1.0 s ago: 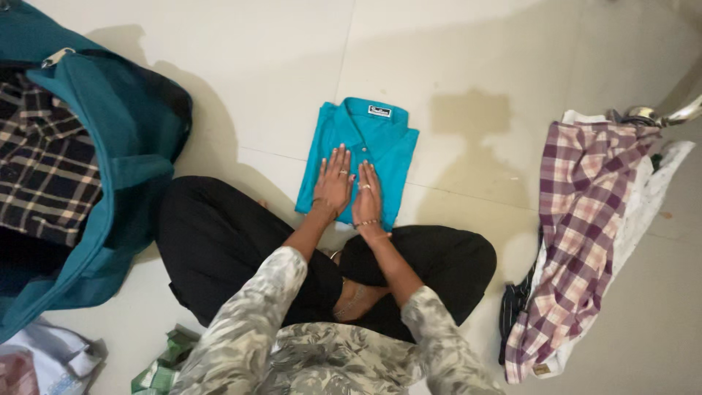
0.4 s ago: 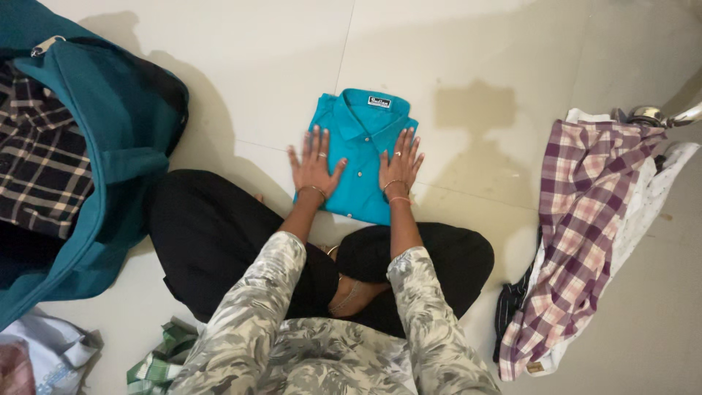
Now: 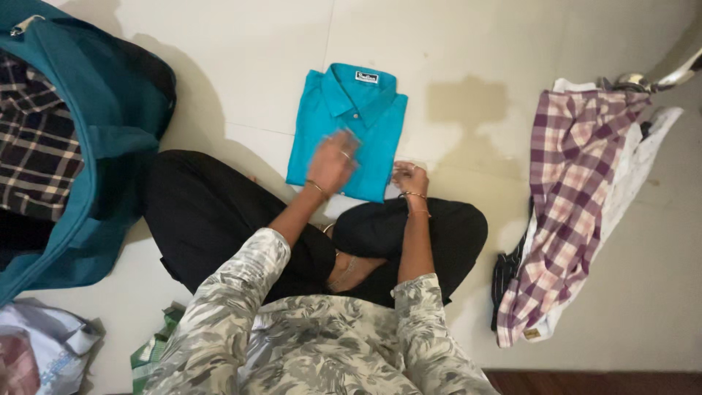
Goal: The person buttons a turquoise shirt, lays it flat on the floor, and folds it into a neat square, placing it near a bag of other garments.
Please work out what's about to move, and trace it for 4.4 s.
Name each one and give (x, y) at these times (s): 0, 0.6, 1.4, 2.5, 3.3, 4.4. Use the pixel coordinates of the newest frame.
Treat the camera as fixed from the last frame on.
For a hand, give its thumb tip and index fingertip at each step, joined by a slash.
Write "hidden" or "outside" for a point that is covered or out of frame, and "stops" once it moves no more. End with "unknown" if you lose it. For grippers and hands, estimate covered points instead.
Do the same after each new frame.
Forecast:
left hand: (352, 165)/(356, 143) (386, 155)/(385, 156) (386, 177)/(392, 149) (376, 191)/(388, 170) (377, 194)/(383, 174) (320, 148)/(301, 138)
right hand: (399, 171)/(397, 164) (386, 185)/(388, 177) (381, 196)/(381, 185) (385, 117)/(388, 107) (356, 115)/(362, 105) (385, 162)/(397, 156)

